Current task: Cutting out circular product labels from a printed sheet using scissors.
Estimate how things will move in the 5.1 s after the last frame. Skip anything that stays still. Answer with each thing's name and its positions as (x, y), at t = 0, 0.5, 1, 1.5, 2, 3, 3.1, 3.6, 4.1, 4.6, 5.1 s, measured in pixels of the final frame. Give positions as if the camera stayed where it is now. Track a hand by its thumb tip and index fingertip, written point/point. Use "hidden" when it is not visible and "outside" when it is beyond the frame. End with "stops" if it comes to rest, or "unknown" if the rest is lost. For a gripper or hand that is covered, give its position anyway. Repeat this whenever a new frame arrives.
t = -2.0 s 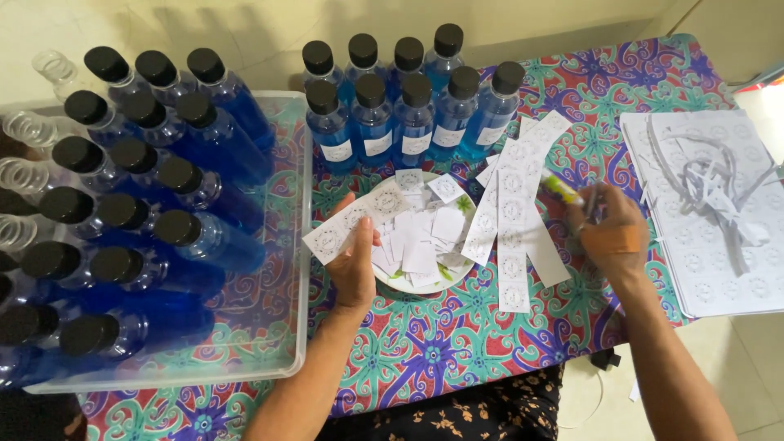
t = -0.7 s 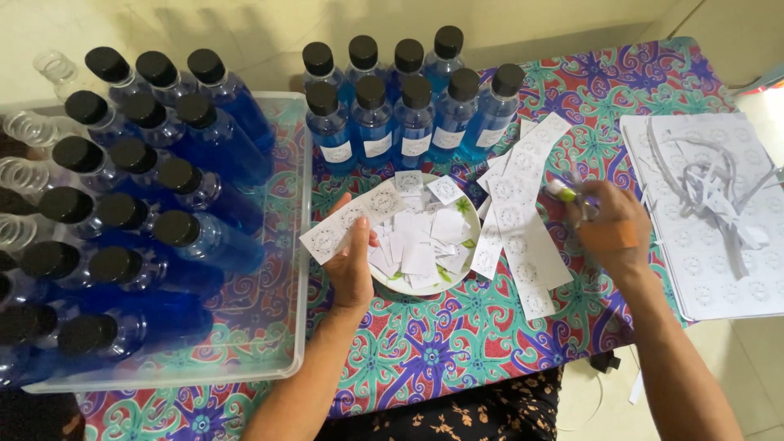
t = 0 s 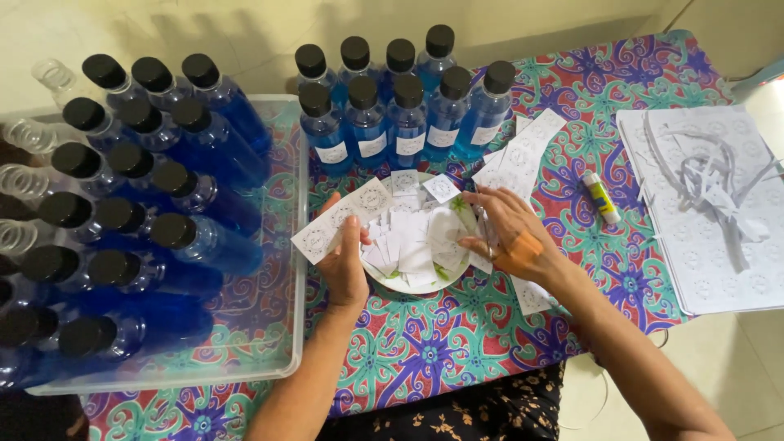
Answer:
short printed label strip: (342, 220) (347, 220) (348, 220) (377, 223) stops
metal scissors: hidden (609, 196) (414, 263) (419, 247) (418, 257) (417, 254) (417, 255) (415, 253) (416, 254) (413, 251) (411, 249)
long printed label strip: (519, 245) (582, 257) (569, 240) stops
long printed label strip: (512, 181) (563, 194) stops
left hand: (353, 217)/(335, 194) (357, 219)/(341, 197) (361, 221)/(339, 197) (393, 228)/(388, 227) (397, 227)/(386, 212) (389, 225)/(384, 204) (389, 226)/(384, 205) (389, 227)/(381, 200) stops
right hand: (463, 243)/(470, 197) (548, 224)/(554, 191) (400, 298)/(409, 294) (399, 284)/(396, 269) (399, 295)/(400, 272) (402, 293)/(401, 273) (402, 293)/(401, 274) (399, 291)/(398, 272) (400, 291)/(398, 271) (398, 289)/(398, 272) (396, 285)/(396, 273)

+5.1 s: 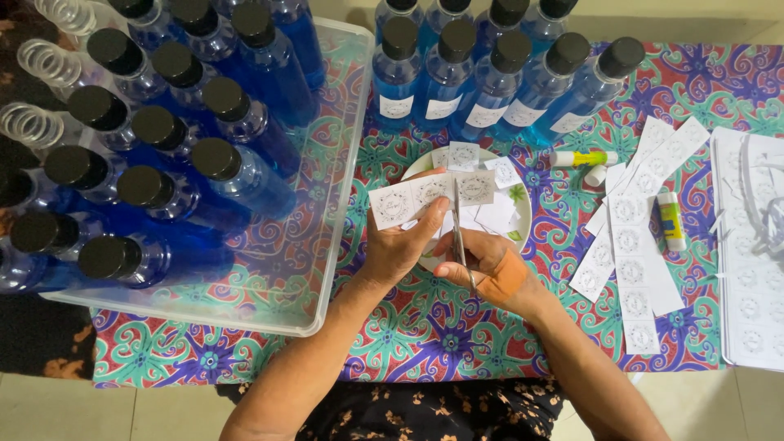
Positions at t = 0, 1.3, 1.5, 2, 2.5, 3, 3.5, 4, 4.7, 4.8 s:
left hand: (446, 204)/(443, 170) (448, 206)/(434, 175) (458, 212)/(443, 181) (461, 214)/(448, 182) (461, 214)/(446, 183) (461, 221)/(449, 189) (460, 219)/(447, 188) (460, 219)/(447, 188) (458, 223)/(450, 191) (460, 224)/(452, 193)

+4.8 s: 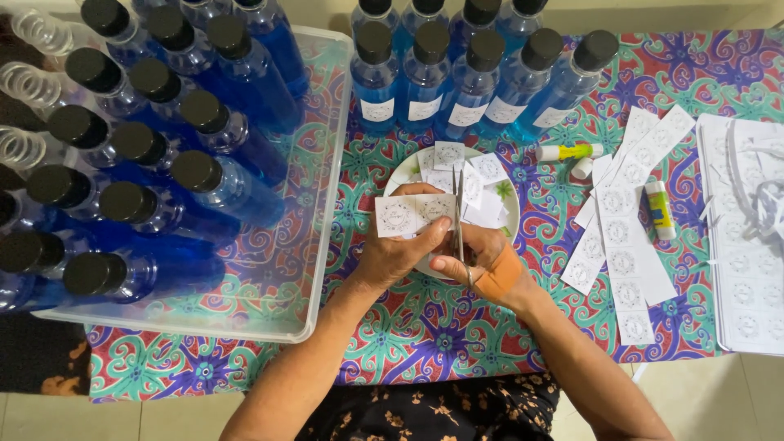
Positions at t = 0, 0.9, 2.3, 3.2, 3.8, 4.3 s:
metal scissors: (459, 228) (455, 231) (456, 232) (457, 234) (455, 232) (495, 213)
right hand: (429, 258)/(440, 258) (427, 259)/(440, 254) (430, 267)/(444, 267) (428, 267)/(444, 266) (432, 262)/(444, 266) (444, 243)/(449, 232)

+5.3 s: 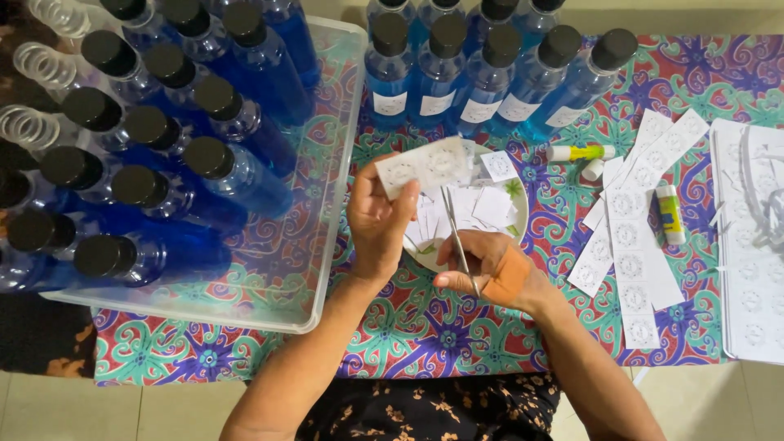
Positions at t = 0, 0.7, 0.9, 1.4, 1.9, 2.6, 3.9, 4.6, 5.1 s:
short printed label strip: (423, 168) (449, 184) (450, 186) (448, 185) (445, 182) (444, 182) (449, 193) (432, 193) (413, 203)
metal scissors: (457, 239) (463, 236) (462, 237) (462, 233) (460, 230) (458, 227) (463, 222) (467, 219) (599, 193)
left hand: (415, 188)/(397, 160) (446, 203)/(428, 170) (448, 203)/(432, 171) (449, 202)/(432, 172) (446, 201)/(430, 170) (444, 199)/(429, 168) (453, 209)/(440, 174) (449, 207)/(437, 173) (422, 193)/(434, 164)
right hand: (435, 280)/(441, 266) (438, 276)/(440, 261) (438, 276)/(440, 261) (437, 269)/(441, 259) (436, 266)/(439, 261) (435, 264)/(442, 262) (438, 257)/(445, 260) (443, 254)/(449, 255) (532, 202)/(521, 193)

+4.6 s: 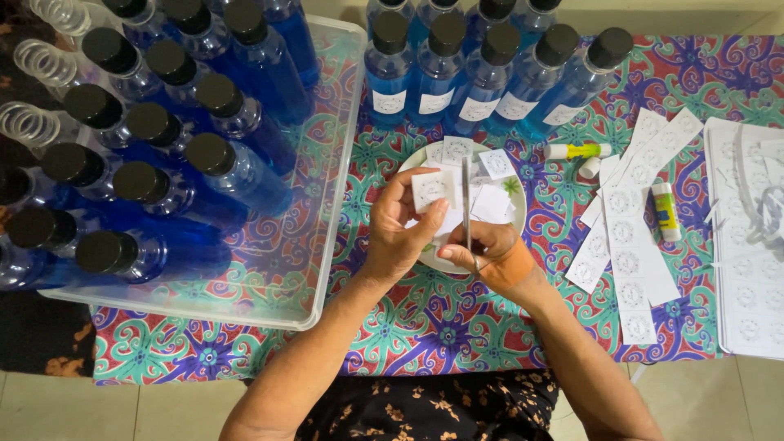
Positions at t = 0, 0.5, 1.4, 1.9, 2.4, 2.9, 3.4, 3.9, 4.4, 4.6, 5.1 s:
short printed label strip: (432, 191) (414, 200) hidden hidden hidden hidden hidden hidden hidden hidden hidden
metal scissors: (467, 217) (597, 191) (651, 211) (637, 208) (640, 207) (561, 198) (495, 205) (517, 177) (450, 244) (455, 233) (454, 226)
long printed label strip: (626, 252) (626, 252) (625, 281) (623, 263) (618, 268) (512, 230) (403, 181) (403, 207) (367, 200) (378, 205) (380, 205)
left hand: (449, 204)/(438, 171) (423, 190)/(435, 162) (421, 193)/(427, 163) (423, 195)/(429, 165) (426, 200)/(435, 170) (486, 262)/(492, 216) (411, 167)/(431, 175) (443, 206)/(442, 169) (395, 179)/(385, 143) (413, 187)/(406, 149) (428, 194)/(418, 149)
right hand: (443, 252)/(449, 253) (531, 199)/(520, 191) (633, 217)/(648, 229) (595, 233)/(641, 217) (600, 233)/(638, 213) (489, 210)/(541, 190) (449, 224)/(474, 192) (460, 201)/(473, 175) (431, 285)/(434, 261) (433, 273)/(431, 251) (433, 266)/(432, 250)

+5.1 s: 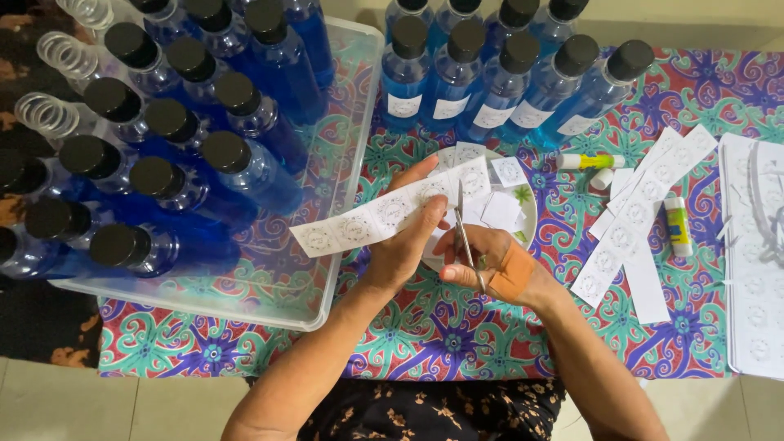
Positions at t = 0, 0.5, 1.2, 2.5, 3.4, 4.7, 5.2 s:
left hand: (439, 201)/(430, 154) (444, 201)/(429, 155) (444, 202)/(426, 154) (439, 198)/(423, 155) (448, 204)/(430, 155) (448, 203)/(432, 155) (455, 211)/(443, 160)

